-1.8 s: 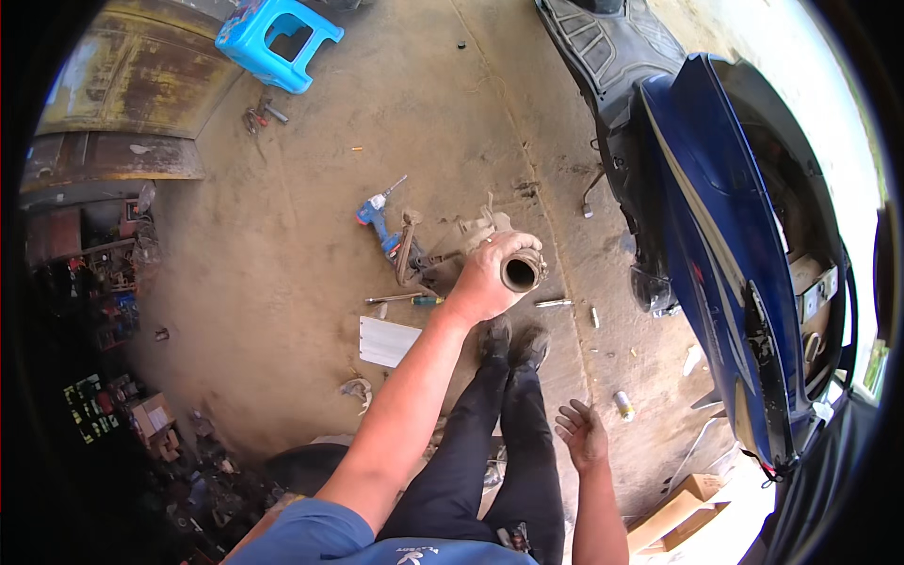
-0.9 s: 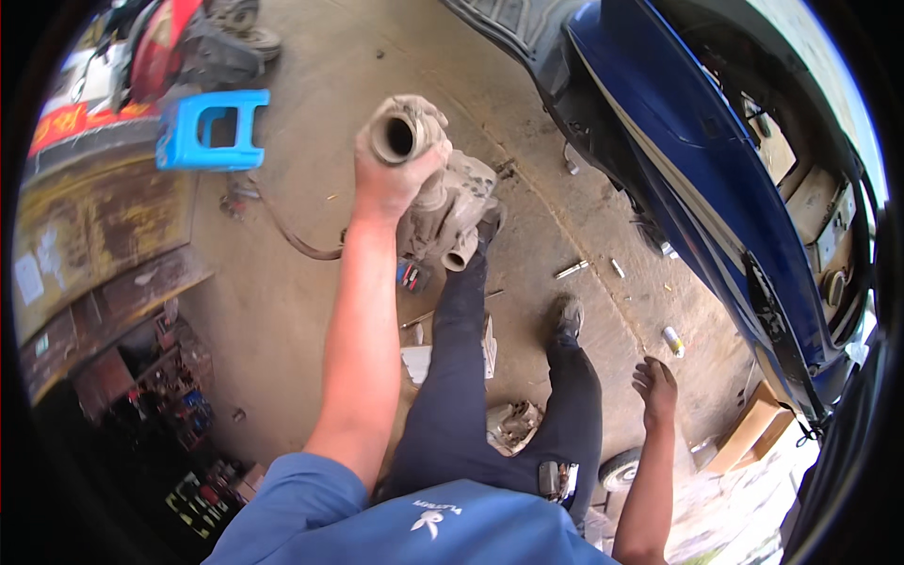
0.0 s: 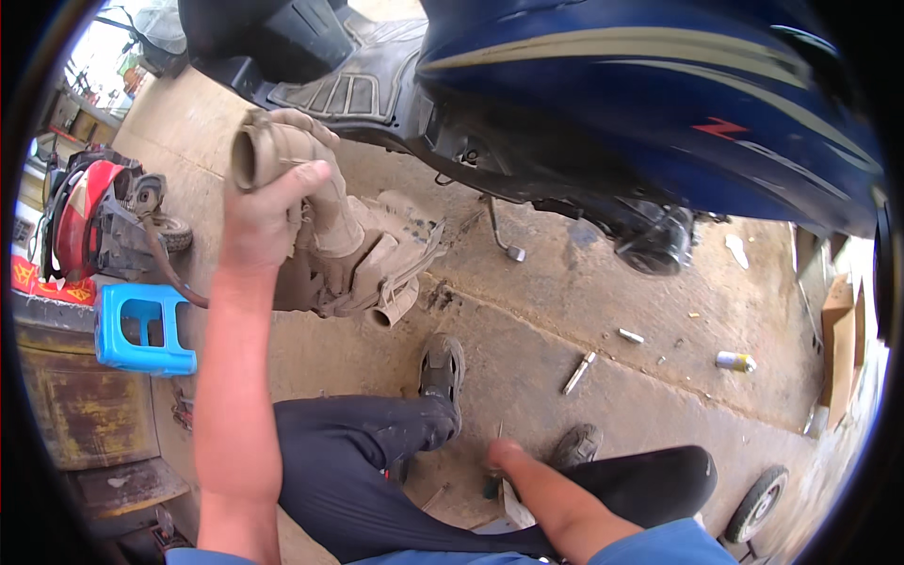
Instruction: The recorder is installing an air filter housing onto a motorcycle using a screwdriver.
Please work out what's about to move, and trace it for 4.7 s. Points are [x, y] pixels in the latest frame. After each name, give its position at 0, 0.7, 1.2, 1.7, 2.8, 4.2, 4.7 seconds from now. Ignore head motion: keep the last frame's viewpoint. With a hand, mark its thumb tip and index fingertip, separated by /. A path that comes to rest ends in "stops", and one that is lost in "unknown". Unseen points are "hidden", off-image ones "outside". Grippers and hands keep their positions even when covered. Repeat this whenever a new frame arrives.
dusty air filter housing with intake tube: [360, 254] [432, 359] [416, 309] [396, 375] [518, 386] [533, 381] [536, 376]
green-handled screwdriver: [496, 466] [556, 321] [573, 281] [606, 329] [698, 408] [722, 382] [747, 407]
left hand: [318, 169]/[309, 127] [397, 234]/[373, 172] [367, 207]/[347, 160] [374, 230]/[351, 182] [551, 267]/[523, 229] [600, 270]/[566, 229] [611, 274]/[579, 227]
right hand: [484, 464]/[491, 458] [539, 371]/[545, 334] [577, 273]/[575, 267] [627, 347]/[612, 307] [722, 462]/[734, 411] [771, 410]/[770, 372] [778, 436]/[794, 385]

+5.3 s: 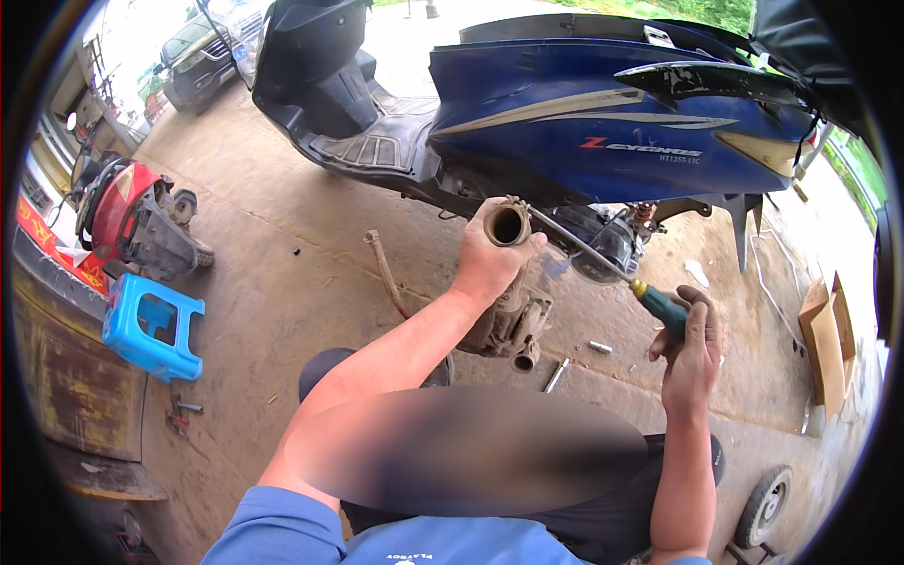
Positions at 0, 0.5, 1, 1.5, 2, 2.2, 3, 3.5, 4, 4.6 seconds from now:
dusty air filter housing with intake tube: [506, 316] [519, 324] [549, 341] [574, 350] [575, 366] [569, 351] [604, 329] [604, 329] [601, 345] [629, 355]
green-handled screwdriver: [633, 284] [691, 297] [644, 425] stops
thin black rubber hose: [600, 233] [600, 233] [600, 233] [600, 233] [600, 233] [600, 233] [626, 236] [632, 242] [648, 247] [648, 247]
left hand: [545, 238]/[522, 213] [559, 245]/[542, 219] [541, 258]/[531, 230] [573, 272]/[571, 238] [553, 272]/[552, 249] [544, 276]/[539, 249] [571, 263]/[565, 235] [577, 264]/[568, 238] [598, 268]/[593, 245] [647, 246]/[643, 243]
right hand: [682, 309]/[673, 285] [722, 345]/[720, 338] [635, 458]/[636, 453] [630, 468]/[632, 462] [672, 312]/[667, 290] [593, 249]/[597, 230] [633, 269]/[634, 271] [635, 279]/[638, 283] [604, 366]/[598, 322] [687, 384]/[651, 362]

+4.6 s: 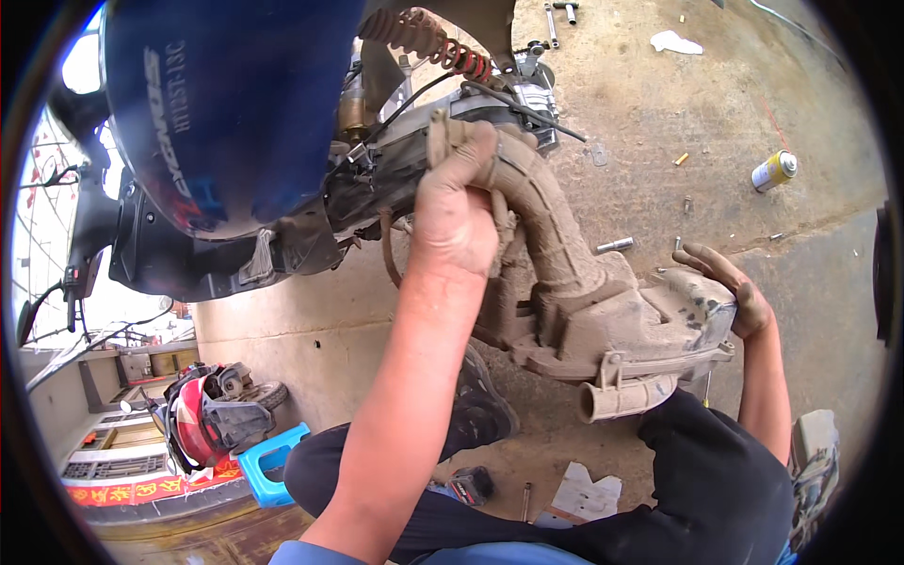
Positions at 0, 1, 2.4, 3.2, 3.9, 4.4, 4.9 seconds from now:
dusty air filter housing with intake tube: [600, 322] [545, 237] [522, 172] [516, 175] [526, 197] [502, 192] [532, 190]
left hand: [479, 136]/[486, 125] [374, 90]/[376, 89] [339, 139]/[363, 126] [356, 220]/[370, 195] [350, 221]/[363, 203] [353, 218]/[368, 201] [410, 211]/[379, 206]
right hand: [751, 288]/[685, 245] [713, 256]/[654, 192] [667, 159]/[635, 104] [655, 149]/[629, 100] [666, 178]/[644, 111] [640, 193]/[627, 116] [723, 158]/[692, 142]

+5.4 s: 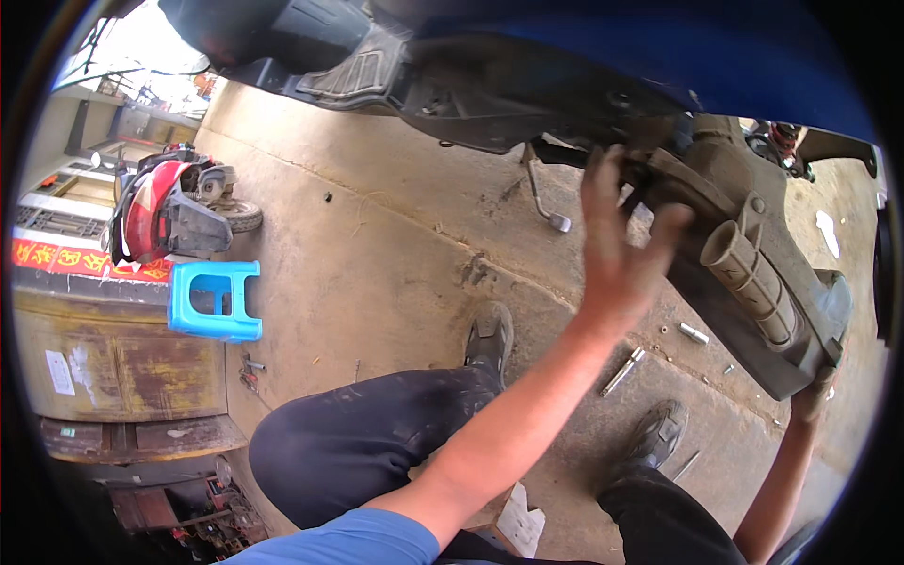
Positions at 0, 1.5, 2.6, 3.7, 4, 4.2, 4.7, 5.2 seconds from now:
dusty air filter housing with intake tube: [742, 247] [711, 264] [707, 270] [707, 271] [707, 268] [706, 269] stops
left hand: [672, 209]/[614, 151] [583, 113]/[594, 114] [582, 106]/[575, 110] [583, 106]/[580, 111] [591, 102]/[586, 96] [590, 108]/[587, 101] [582, 123]/[584, 121] [595, 115]/[592, 111]
right hand: [833, 378]/[833, 329] [801, 394]/[815, 321] [793, 395]/[815, 319] stops

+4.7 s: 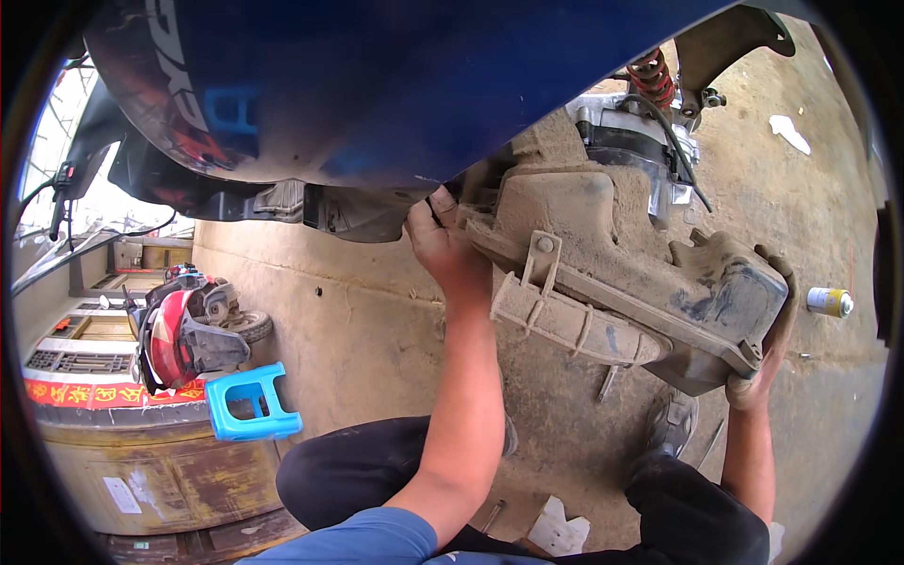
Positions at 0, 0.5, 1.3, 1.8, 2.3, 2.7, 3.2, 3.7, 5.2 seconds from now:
left hand: [447, 184]/[455, 177] [446, 177]/[451, 169] [448, 183]/[450, 178] [429, 192]/[441, 184] [431, 187]/[436, 177] [429, 181]/[436, 170] [428, 183]/[438, 181] [434, 184]/[445, 177] [433, 191]/[451, 189]

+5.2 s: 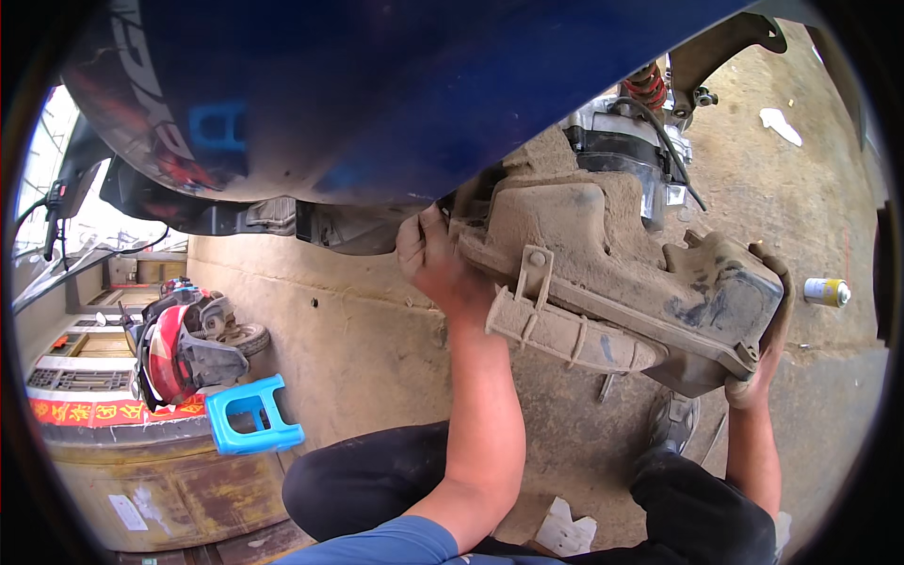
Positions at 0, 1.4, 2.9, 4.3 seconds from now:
right hand: [726, 368]/[773, 252] [736, 371]/[774, 252] [724, 388]/[762, 248] [737, 356]/[772, 249]

